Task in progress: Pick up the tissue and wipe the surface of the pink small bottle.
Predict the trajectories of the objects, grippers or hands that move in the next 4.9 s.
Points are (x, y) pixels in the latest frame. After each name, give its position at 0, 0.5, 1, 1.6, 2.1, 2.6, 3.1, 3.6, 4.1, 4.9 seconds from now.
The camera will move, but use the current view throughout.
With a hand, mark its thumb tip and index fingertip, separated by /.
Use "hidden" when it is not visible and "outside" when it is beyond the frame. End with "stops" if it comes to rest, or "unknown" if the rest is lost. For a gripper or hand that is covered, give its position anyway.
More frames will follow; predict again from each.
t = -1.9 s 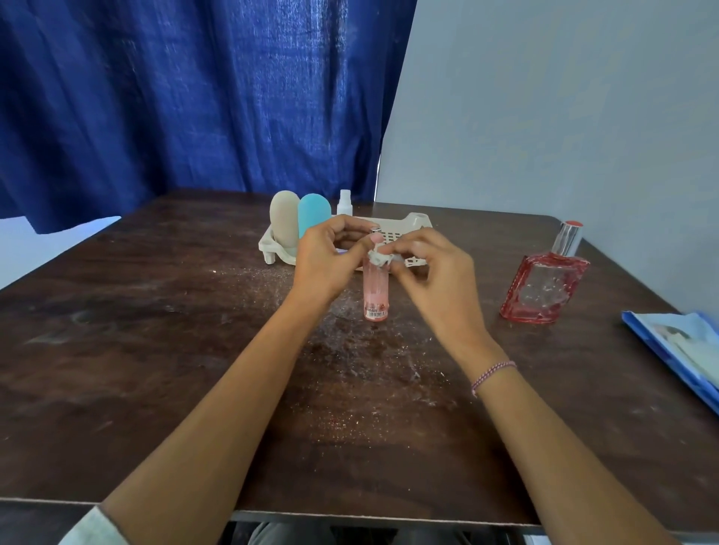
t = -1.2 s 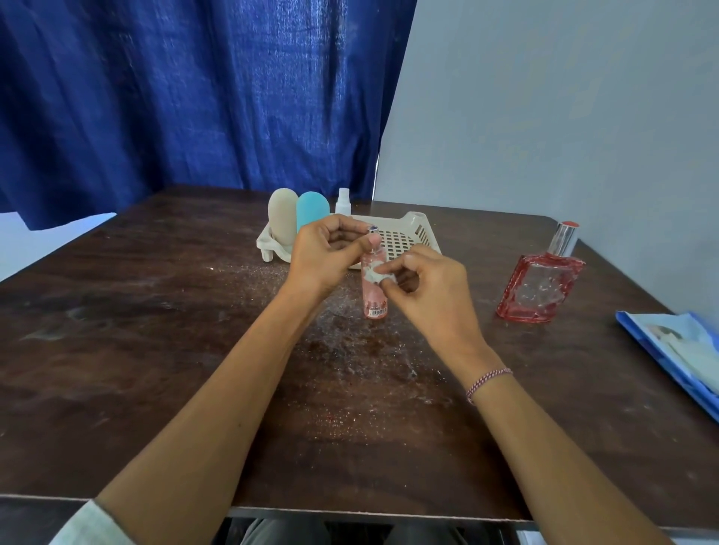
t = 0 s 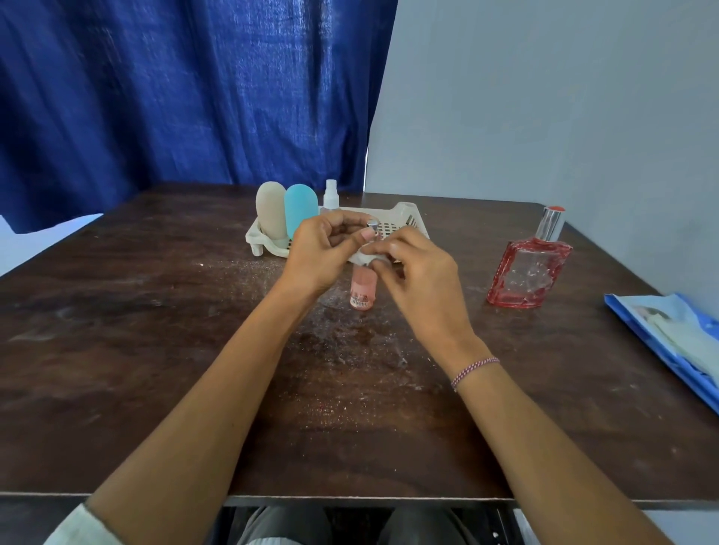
crumpled white tissue: (365, 257) (370, 248) (348, 285) (352, 267) (356, 259) (365, 249) (359, 261) (358, 264) (356, 282) (370, 303)
left hand: (371, 232)/(372, 222) (352, 227)/(369, 218) (347, 225)/(361, 216) (361, 223)/(369, 210) (364, 230)/(366, 208) (358, 234)/(368, 204) (358, 233)/(362, 204) (354, 229)/(358, 207) (347, 226)/(347, 209) (348, 226)/(356, 207)
right hand: (371, 260)/(368, 247) (381, 252)/(370, 239) (357, 283)/(357, 273) (363, 271)/(360, 260) (366, 264)/(360, 248) (380, 254)/(370, 239) (364, 270)/(364, 257) (368, 270)/(365, 258) (365, 283)/(361, 269) (373, 308)/(369, 297)

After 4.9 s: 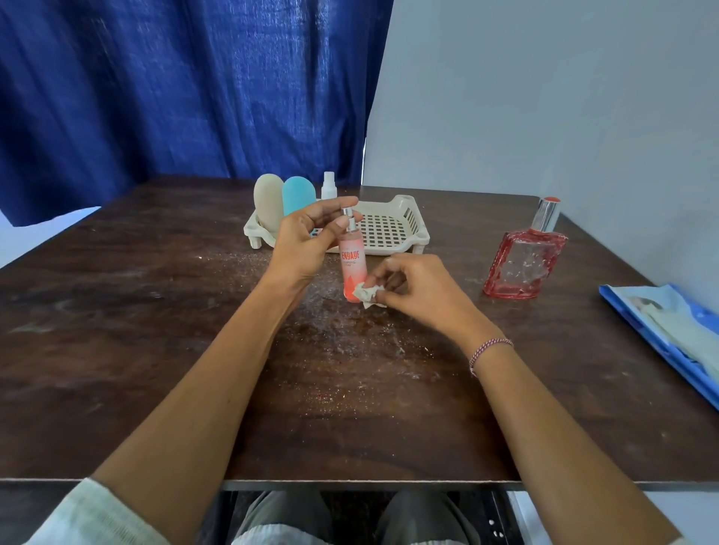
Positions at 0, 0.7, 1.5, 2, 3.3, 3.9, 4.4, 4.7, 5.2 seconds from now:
small pink spray bottle with silver top: (353, 258) (352, 260) (349, 265) (348, 266) (348, 267) (352, 265) (333, 231) (333, 224) (328, 216)
crumpled white tissue: (368, 294) (353, 301) (350, 264) (349, 251) (346, 264) (356, 262) (352, 274) (354, 256) (348, 249)
left hand: (346, 217)/(354, 199) (347, 217)/(357, 202) (359, 220)/(362, 206) (357, 219)/(362, 207) (350, 219)/(361, 204) (362, 233)/(359, 221) (313, 197)/(333, 203) (315, 200)/(333, 203) (308, 194)/(327, 190)
right hand: (372, 299)/(367, 288) (356, 302)/(351, 289) (361, 267)/(353, 254) (365, 255)/(354, 239) (359, 269)/(353, 257) (363, 261)/(357, 247) (361, 275)/(351, 262) (354, 260)/(361, 239) (355, 255)/(352, 238)

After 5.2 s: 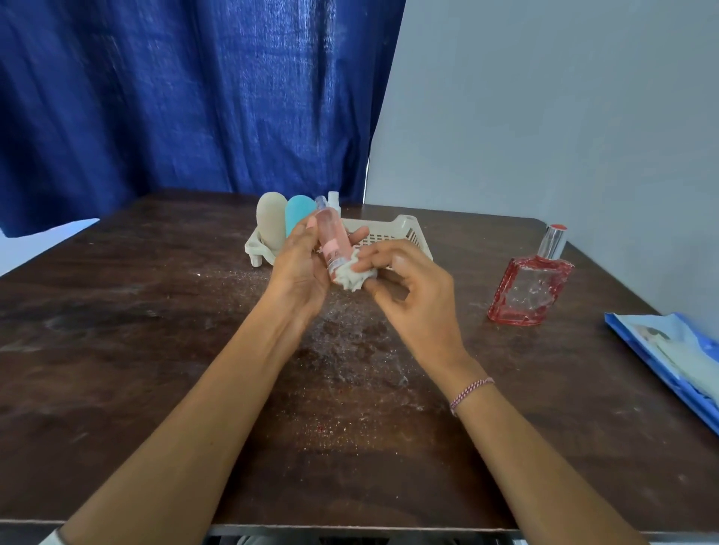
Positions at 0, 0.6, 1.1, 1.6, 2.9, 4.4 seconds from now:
small pink spray bottle with silver top: (333, 237) (337, 240) (348, 244) (362, 267) (380, 253) (364, 261)
crumpled white tissue: (353, 273) (359, 271) (357, 272) (375, 263) (398, 255) (381, 253)
left hand: (313, 216)/(332, 211) (319, 216)/(338, 205) (334, 221)/(352, 207) (361, 239)/(379, 222) (390, 245)/(397, 221) (362, 231)/(384, 239)
right hand: (360, 279)/(357, 262) (347, 283)/(358, 256) (349, 285)/(350, 255) (367, 278)/(372, 253) (400, 255)/(396, 239) (382, 257)/(383, 236)

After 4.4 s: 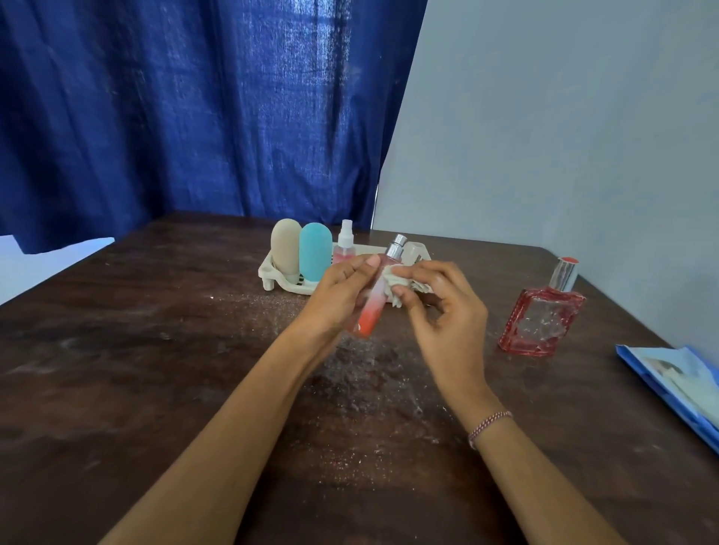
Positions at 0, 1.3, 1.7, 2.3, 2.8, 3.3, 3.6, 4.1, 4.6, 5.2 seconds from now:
small pink spray bottle with silver top: (379, 289) (381, 290) (389, 305) (391, 299) (391, 298) (391, 291) (393, 288) (394, 291) (372, 280) (364, 273)
crumpled white tissue: (397, 282) (403, 277) (413, 275) (403, 281) (414, 283) (420, 275) (423, 265) (422, 266) (370, 322) (385, 365)
left hand: (377, 259)/(399, 268) (376, 252)/(402, 266) (399, 271)/(409, 288) (409, 301)/(402, 283) (410, 305)/(403, 280) (405, 296)/(399, 270) (406, 290)/(404, 270) (406, 277)/(411, 256) (370, 254)/(386, 251) (357, 244)/(374, 241)
right hand: (398, 286)/(399, 265) (399, 279)/(407, 269) (418, 276)/(418, 264) (414, 292)/(406, 271) (416, 285)/(409, 283) (425, 282)/(416, 257) (427, 280)/(417, 254) (416, 281)/(418, 268) (373, 332)/(372, 312) (391, 366)/(386, 345)

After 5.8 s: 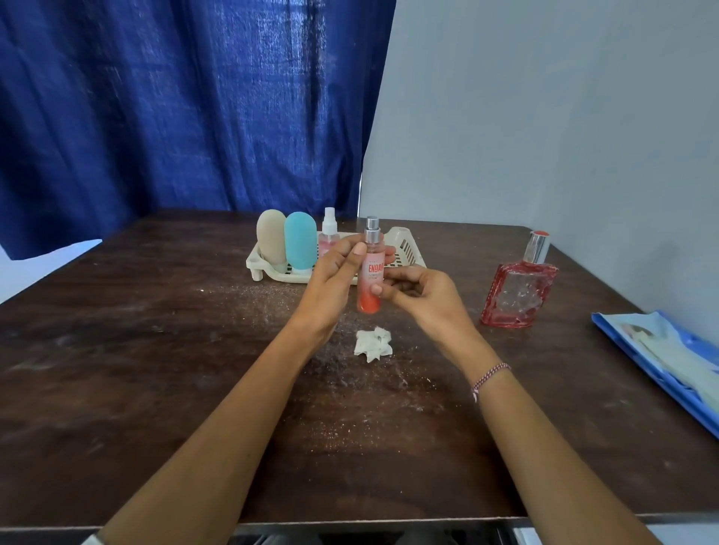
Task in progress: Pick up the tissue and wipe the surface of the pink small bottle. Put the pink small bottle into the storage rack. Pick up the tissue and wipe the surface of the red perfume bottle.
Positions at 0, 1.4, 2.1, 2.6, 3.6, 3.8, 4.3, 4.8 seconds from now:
small pink spray bottle with silver top: (372, 267) (364, 241) (354, 245) (353, 245) (363, 242) stops
red rectangular perfume bottle: (519, 290) (519, 290) (519, 290) (519, 290) (519, 290) (519, 290) (519, 290) (497, 282)
left hand: (361, 246)/(379, 240) (357, 256)/(353, 243) (343, 265)/(355, 263) (345, 265)/(354, 256) (376, 241)/(381, 227) (431, 240)/(440, 227) (501, 265)/(494, 249) (478, 270)/(471, 252)
right hand: (370, 287)/(374, 274) (360, 254)/(368, 245) (350, 259)/(356, 251) (350, 260)/(350, 256) (400, 232)/(395, 238) (471, 218)/(452, 230) (582, 261)/(570, 251) (533, 279)/(530, 267)

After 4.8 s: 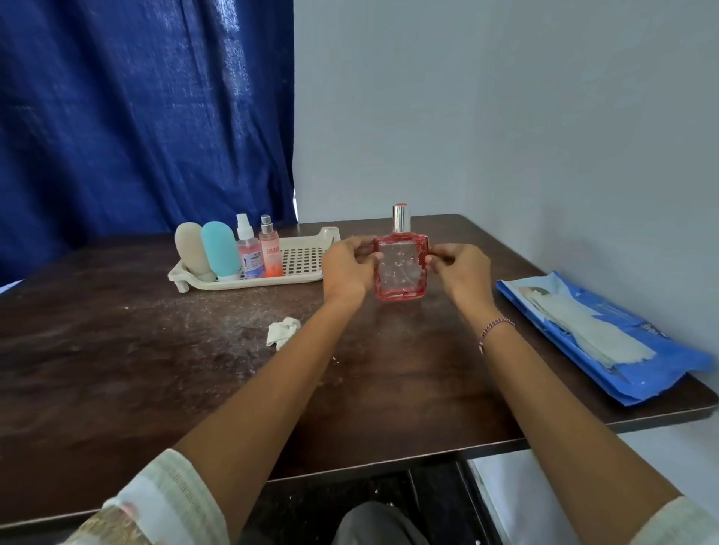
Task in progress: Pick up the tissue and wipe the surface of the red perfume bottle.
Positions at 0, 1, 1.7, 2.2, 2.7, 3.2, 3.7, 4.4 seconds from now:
crumpled white tissue: (282, 331) (282, 331) (282, 331) (284, 334) (278, 260) (235, 278) (224, 285) (239, 283)
red rectangular perfume bottle: (401, 263) (266, 287) (260, 290) (258, 291) (253, 293) (246, 300) stops
left hand: (378, 254)/(373, 238) (238, 279)/(232, 259) (270, 235)/(269, 203) (256, 233)/(269, 217) (258, 238)/(261, 224) (258, 235)/(259, 224) (257, 238)/(259, 225) (250, 236)/(259, 226)
right hand: (429, 256)/(429, 246) (291, 275)/(296, 262) (283, 292)/(284, 287) (278, 341)/(268, 316) (269, 258)/(284, 245) (236, 271)/(236, 259) (248, 292)/(235, 281) (253, 295)/(244, 282)

